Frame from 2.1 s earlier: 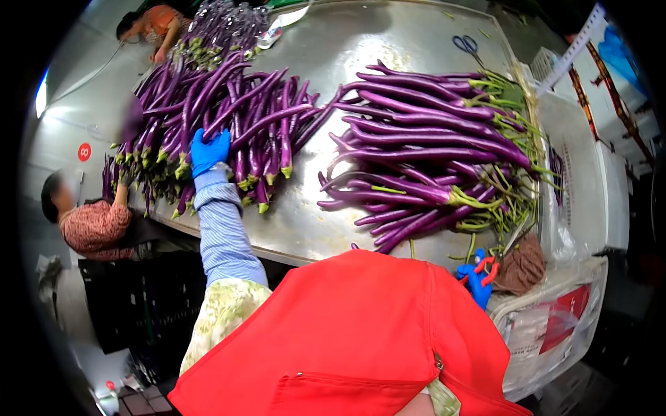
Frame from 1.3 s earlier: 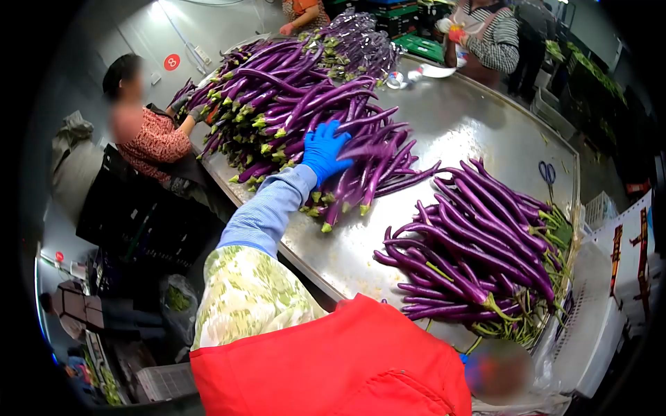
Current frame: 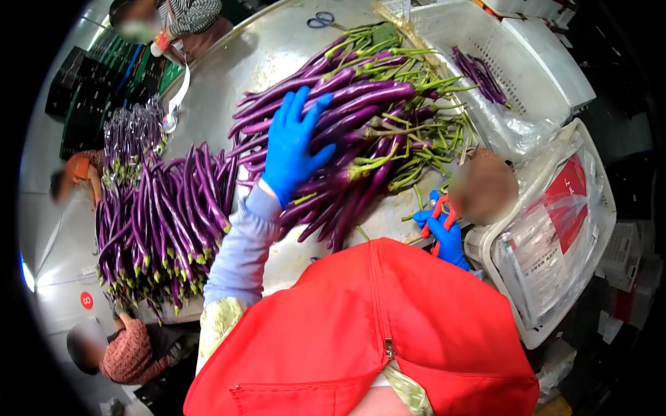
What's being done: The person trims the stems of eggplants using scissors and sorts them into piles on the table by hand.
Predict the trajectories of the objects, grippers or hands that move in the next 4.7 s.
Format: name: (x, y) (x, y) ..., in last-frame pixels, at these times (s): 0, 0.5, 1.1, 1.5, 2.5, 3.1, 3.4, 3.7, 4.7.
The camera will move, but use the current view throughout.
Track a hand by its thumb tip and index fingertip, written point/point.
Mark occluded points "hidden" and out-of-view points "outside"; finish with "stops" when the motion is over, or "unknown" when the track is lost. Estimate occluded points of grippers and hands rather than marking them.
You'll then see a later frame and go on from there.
red-handled scissors: (443, 206) (452, 187) (465, 110) (454, 117) (443, 174) (460, 206) (454, 220) (464, 216) (467, 222)
bunch of purple eggplants: (328, 106) (333, 107) (313, 79) (305, 121) (317, 142) (358, 178) (362, 179) (362, 183) (354, 186)
left hand: (330, 145)/(328, 98) (343, 141)/(344, 91) (359, 75)/(360, 52) (350, 99)/(348, 80) (351, 145)/(358, 99) (390, 185)/(397, 151) (394, 187)/(400, 156) (391, 195)/(401, 169) (379, 194)/(388, 166)
right hand: (430, 220)/(422, 213) (435, 207)/(427, 205) (446, 120)/(435, 113) (432, 129)/(427, 119) (440, 207)/(446, 174) (461, 234)/(469, 208) (456, 243)/(455, 233) (463, 250)/(463, 225) (463, 253)/(458, 243)

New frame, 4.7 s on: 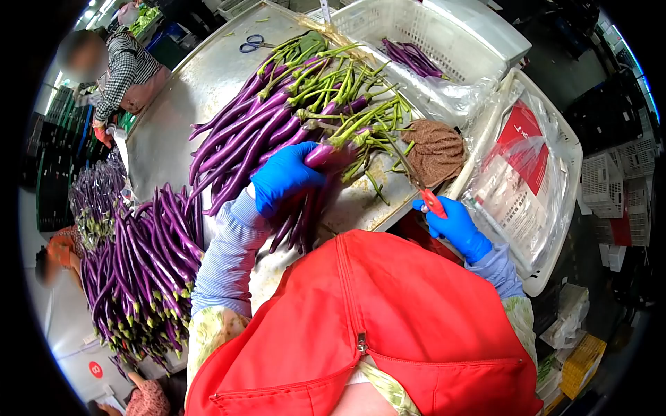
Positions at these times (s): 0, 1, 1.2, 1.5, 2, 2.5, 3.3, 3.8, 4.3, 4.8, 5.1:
red-handled scissors: (421, 187) (414, 165) (388, 156) (351, 150) (379, 152) (403, 142) (393, 138) (391, 147) (382, 161) (397, 195) (397, 185)
bunch of purple eggplants: (304, 182) (154, 220) (96, 258) (81, 275) (141, 263) (149, 265) (136, 221) hidden hidden hidden hidden
bunch of purple eggplants: hidden hidden hidden hidden hidden (245, 157) (245, 128) (253, 136) (265, 151) (297, 173) (297, 177)
left hand: (325, 181)/(328, 155) (183, 183)/(168, 154) (78, 226)/(78, 219) (77, 313)/(80, 311) (142, 287)/(136, 290) (150, 293)/(150, 296) (252, 157)/(245, 114) (264, 146)/(259, 104) (272, 161)/(263, 105) (308, 185)/(297, 131) (308, 188)/(302, 133)
right hand: (426, 218)/(419, 210) (398, 204)/(393, 184) (381, 194)/(375, 181) (350, 189)/(347, 176) (370, 178)/(367, 158) (390, 175)/(384, 163) (380, 169)/(372, 159) (377, 175)/(372, 163) (382, 192)/(378, 165) (402, 226)/(398, 204) (402, 217)/(398, 194)

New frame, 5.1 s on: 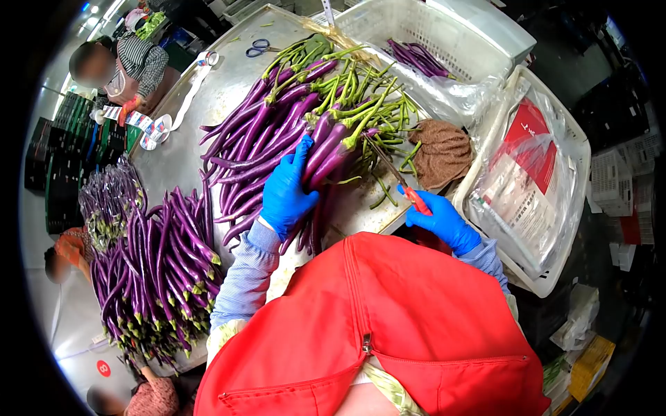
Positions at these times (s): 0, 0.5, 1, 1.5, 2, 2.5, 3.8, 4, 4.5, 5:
red-handled scissors: (404, 186) (403, 182) (407, 186) (406, 181) (405, 176) (422, 184) (411, 178) (420, 176) (397, 159) (391, 156)
bunch of purple eggplants: (304, 179) (307, 177) (306, 177) (308, 176) (309, 181) (310, 180) (314, 190) (304, 191) (175, 221) (119, 267)
left hand: (315, 190)/(306, 136) (313, 192)/(310, 140) (312, 191)/(311, 141) (315, 189)/(312, 143) (315, 191)/(315, 147) (313, 191)/(313, 147) (318, 195)/(325, 163) (317, 191)/(316, 156) (164, 213)/(155, 209) (109, 284)/(111, 272)
right hand: (408, 217)/(405, 194) (410, 212)/(405, 193) (411, 213)/(403, 199) (411, 211)/(406, 197) (406, 207)/(399, 198) (427, 212)/(424, 206) (420, 208)/(411, 209) (415, 200)/(407, 200) (399, 178)/(391, 170) (388, 180)/(381, 173)

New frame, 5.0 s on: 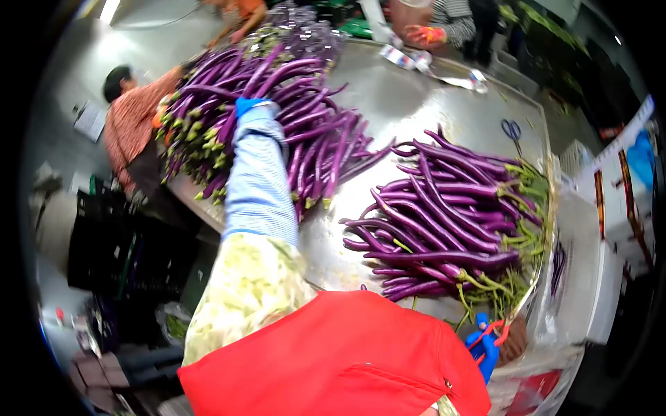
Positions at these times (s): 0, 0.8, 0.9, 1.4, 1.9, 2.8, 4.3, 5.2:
red-handled scissors: (503, 323) (506, 332) (503, 332) (496, 332) (486, 324) (484, 331) (499, 325) (493, 312)
bunch of purple eggplants: (458, 253) (458, 253) (464, 244) (453, 217) (472, 233) (465, 249) (381, 106) (252, 86)
left hand: (233, 86)/(246, 83) (463, 244)/(476, 220) (474, 269)/(498, 247) (462, 239)/(477, 217) (487, 249)/(500, 231) (475, 264)/(489, 253) (390, 87)/(378, 69) (259, 94)/(248, 98)
right hand: (487, 333)/(485, 320) (482, 340)/(475, 337) (480, 340)/(475, 335) (474, 341)/(477, 327) (465, 341)/(475, 324) (465, 347)/(469, 333) (479, 334)/(477, 326) (473, 323)/(472, 312)

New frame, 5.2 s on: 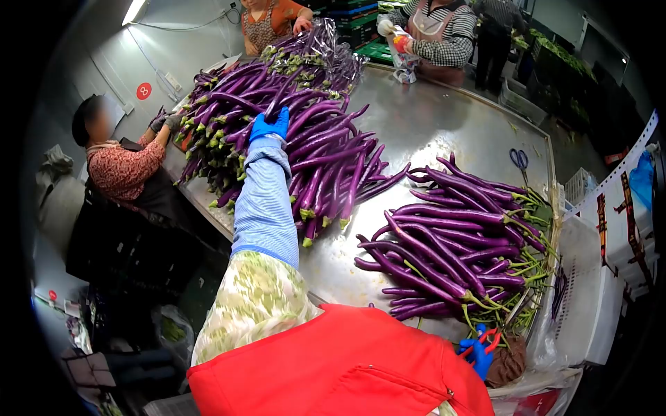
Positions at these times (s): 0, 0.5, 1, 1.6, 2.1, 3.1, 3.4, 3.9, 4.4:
red-handled scissors: (495, 332) (499, 339) (505, 344) (500, 336) (497, 342) (491, 346) (488, 353) (488, 353) (488, 367)
bunch of purple eggplants: hidden (465, 214) (471, 212) (489, 214) (489, 214) (479, 276) (477, 290) (467, 299) (464, 299)
left hand: (285, 111)/(273, 113) (254, 105)/(262, 94) (474, 228)/(485, 208) (494, 234)/(505, 226) (499, 233)/(508, 221) (483, 289)/(502, 271) (479, 306)/(498, 291) (471, 313)/(490, 301) (469, 309)/(493, 296)
right hand: (476, 342)/(475, 332) (477, 348)/(482, 336) (485, 349)/(479, 345) (481, 340)/(475, 337) (481, 344)/(486, 337) (472, 360)/(484, 347) (471, 366)/(480, 353) (471, 367)/(483, 354) (469, 380)/(480, 366)

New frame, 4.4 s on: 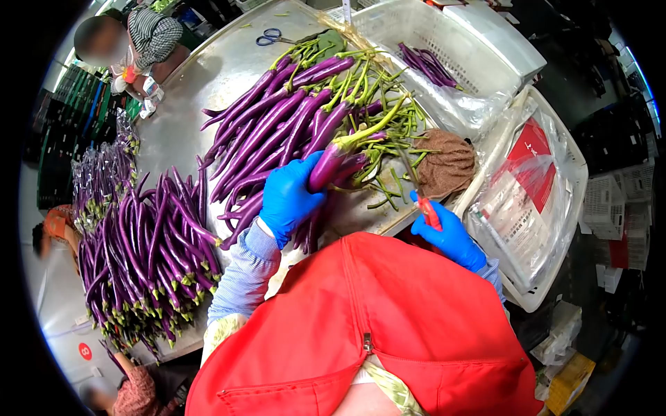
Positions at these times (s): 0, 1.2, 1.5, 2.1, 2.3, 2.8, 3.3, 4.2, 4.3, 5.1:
red-handled scissors: (419, 194) (395, 167) (388, 170) (381, 173) (384, 171) (417, 181) (413, 185) (407, 186) (405, 186) (395, 192)
bunch of purple eggplants: (310, 187) (73, 250) (95, 274) (103, 273) (104, 267) hidden hidden hidden hidden hidden
bunch of purple eggplants: hidden (278, 201) (278, 201) (278, 201) (278, 201) (281, 184) (273, 185) (274, 186) (264, 171) (296, 185)
left hand: (321, 190)/(322, 156) (73, 275)/(75, 266) (91, 286)/(99, 270) (98, 286)/(99, 274) (95, 280)/(95, 271) (292, 212)/(287, 172) (289, 187)/(286, 146) (292, 178)/(282, 144) (278, 167)/(263, 136) (319, 194)/(316, 155)
right hand: (418, 224)/(414, 201) (389, 203)/(384, 188) (385, 198)/(382, 202) (373, 203)/(372, 184) (376, 202)/(376, 180) (401, 206)/(397, 198) (396, 213)/(394, 200) (392, 214)/(389, 200) (391, 216)/(388, 201) (399, 219)/(399, 191)

